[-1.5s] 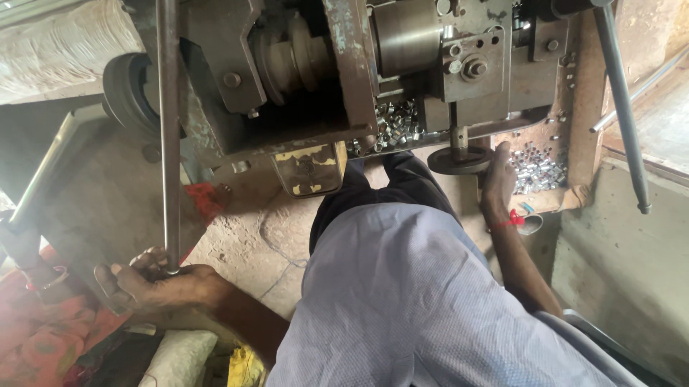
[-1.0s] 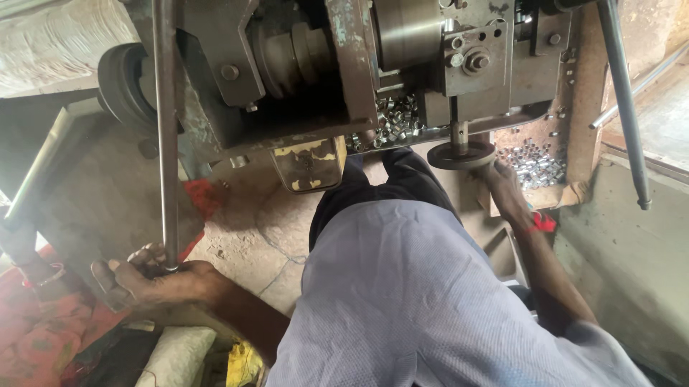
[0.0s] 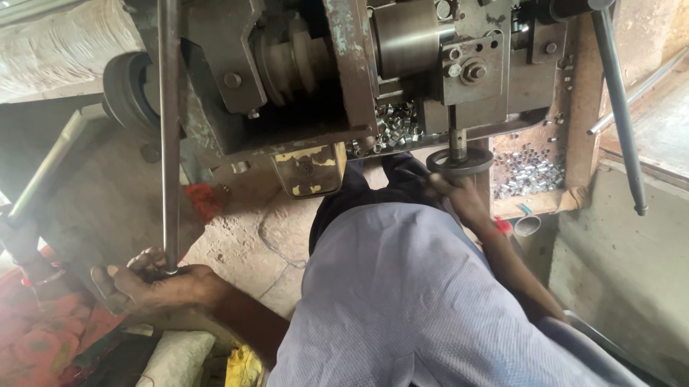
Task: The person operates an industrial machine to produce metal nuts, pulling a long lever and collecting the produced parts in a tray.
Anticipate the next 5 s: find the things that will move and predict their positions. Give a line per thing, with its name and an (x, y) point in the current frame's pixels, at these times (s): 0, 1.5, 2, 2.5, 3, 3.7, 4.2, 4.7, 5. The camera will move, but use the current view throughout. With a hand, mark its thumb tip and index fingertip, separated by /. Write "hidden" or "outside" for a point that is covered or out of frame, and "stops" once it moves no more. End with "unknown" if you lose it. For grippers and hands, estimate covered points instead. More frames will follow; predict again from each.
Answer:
left hand: (114, 271)/(98, 265) (120, 272)/(103, 262) (111, 274)/(95, 269) (113, 273)/(97, 266) (113, 271)/(98, 263) (117, 271)/(97, 264) (114, 277)/(112, 263) (115, 271)/(98, 267) (117, 270)/(96, 268)
right hand: (430, 163)/(423, 171) (429, 170)/(424, 175) (444, 167)/(431, 177) (493, 145)/(463, 154) (517, 131)/(472, 141) (456, 158)/(449, 170) (425, 160)/(429, 157) (431, 163)/(429, 171) (510, 138)/(475, 142)

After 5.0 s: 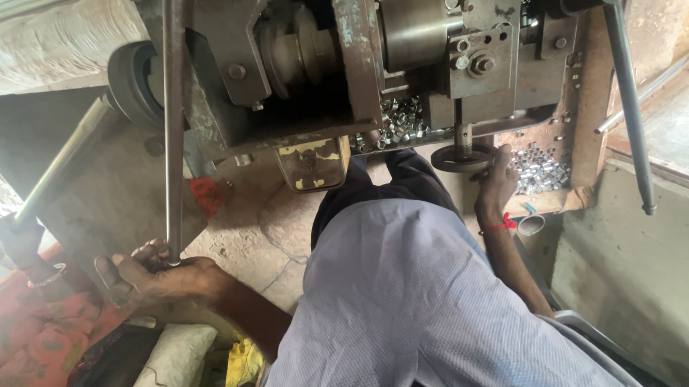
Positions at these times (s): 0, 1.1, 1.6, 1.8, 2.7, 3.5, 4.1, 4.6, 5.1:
right hand: (516, 134)/(480, 138) (473, 151)/(462, 166) (436, 151)/(431, 147) (437, 167)/(427, 173) (519, 126)/(476, 135) (454, 166)/(444, 174) (434, 163)/(426, 166) (487, 139)/(459, 152) (528, 122)/(482, 143)

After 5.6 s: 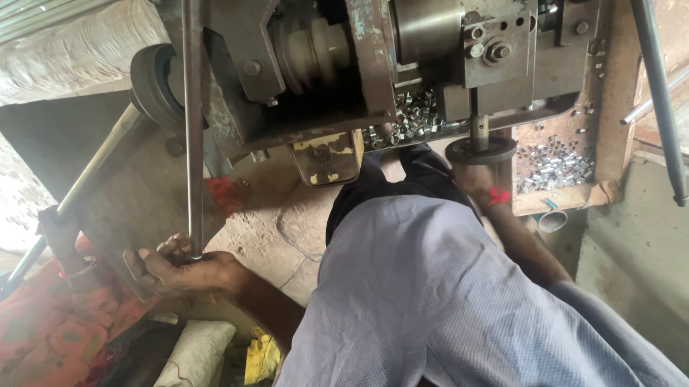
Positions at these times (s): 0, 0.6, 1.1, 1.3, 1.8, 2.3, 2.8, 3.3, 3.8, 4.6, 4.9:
left hand: (145, 254)/(130, 247) (166, 263)/(145, 251) (141, 255)/(127, 249) (143, 256)/(128, 249) (144, 258)/(126, 252) (146, 257)/(128, 249) (154, 261)/(137, 246) (143, 257)/(125, 250) stops
right hand: (444, 138)/(448, 145) (453, 137)/(446, 132) (457, 144)/(464, 136) (485, 132)/(468, 153) (549, 117)/(501, 139) (493, 128)/(465, 152) (453, 166)/(441, 175) (442, 160)/(443, 150) (489, 138)/(470, 143) (548, 111)/(498, 130) (457, 138)/(450, 138)

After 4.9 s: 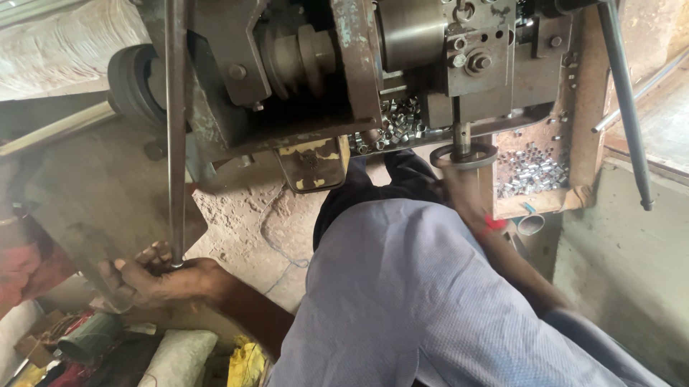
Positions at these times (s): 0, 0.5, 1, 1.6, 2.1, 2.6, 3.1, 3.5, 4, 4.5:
left hand: (123, 265)/(102, 258) (143, 270)/(109, 263) (119, 264)/(95, 261) (120, 265)/(101, 255) (121, 265)/(102, 256) (123, 263)/(102, 255) (169, 252)/(138, 263) (118, 267)/(97, 262) stops
right hand: (439, 145)/(432, 144) (438, 167)/(430, 165) (448, 161)/(457, 134) (515, 129)/(476, 133) (525, 119)/(475, 138) (439, 139)/(440, 143) (446, 150)/(437, 143) (448, 158)/(455, 138) (500, 140)/(473, 139) (531, 121)/(483, 148)

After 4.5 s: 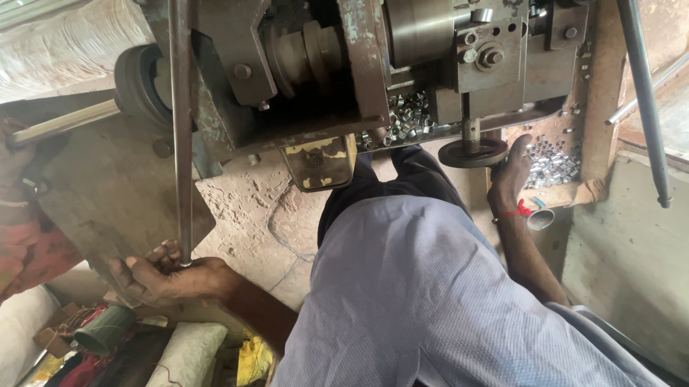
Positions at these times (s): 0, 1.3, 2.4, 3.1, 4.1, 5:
right hand: (539, 115)/(491, 143) (430, 161)/(435, 165) (536, 117)/(484, 132) (482, 140)/(477, 136) (452, 147)/(452, 140) (534, 113)/(484, 133)

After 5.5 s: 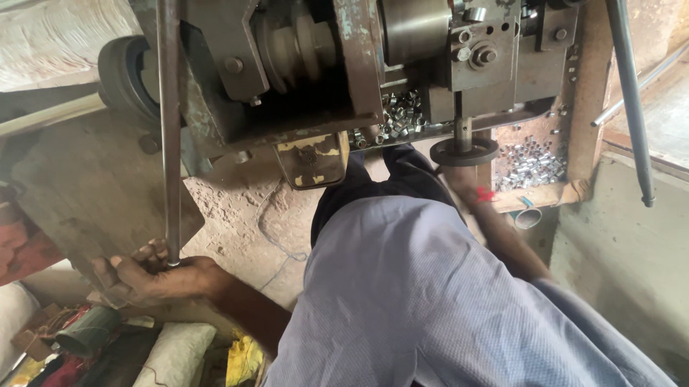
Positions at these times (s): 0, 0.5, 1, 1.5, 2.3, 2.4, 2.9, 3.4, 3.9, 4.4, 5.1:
left hand: (119, 262)/(97, 256) (162, 254)/(134, 261) (117, 267)/(98, 259) (118, 265)/(98, 259) (119, 263)/(98, 257) (120, 264)/(100, 259) (157, 259)/(130, 259) (117, 264)/(96, 258) (119, 265)/(98, 258) (119, 264)/(99, 259) (122, 264)/(102, 252)
right hand: (442, 141)/(440, 150) (447, 141)/(433, 137) (466, 139)/(459, 129) (523, 121)/(480, 131) (431, 140)/(446, 131) (430, 140)/(433, 139) (450, 143)/(441, 132) (458, 146)/(451, 139) (521, 123)/(480, 128) (532, 110)/(482, 127) (466, 153)/(453, 166)

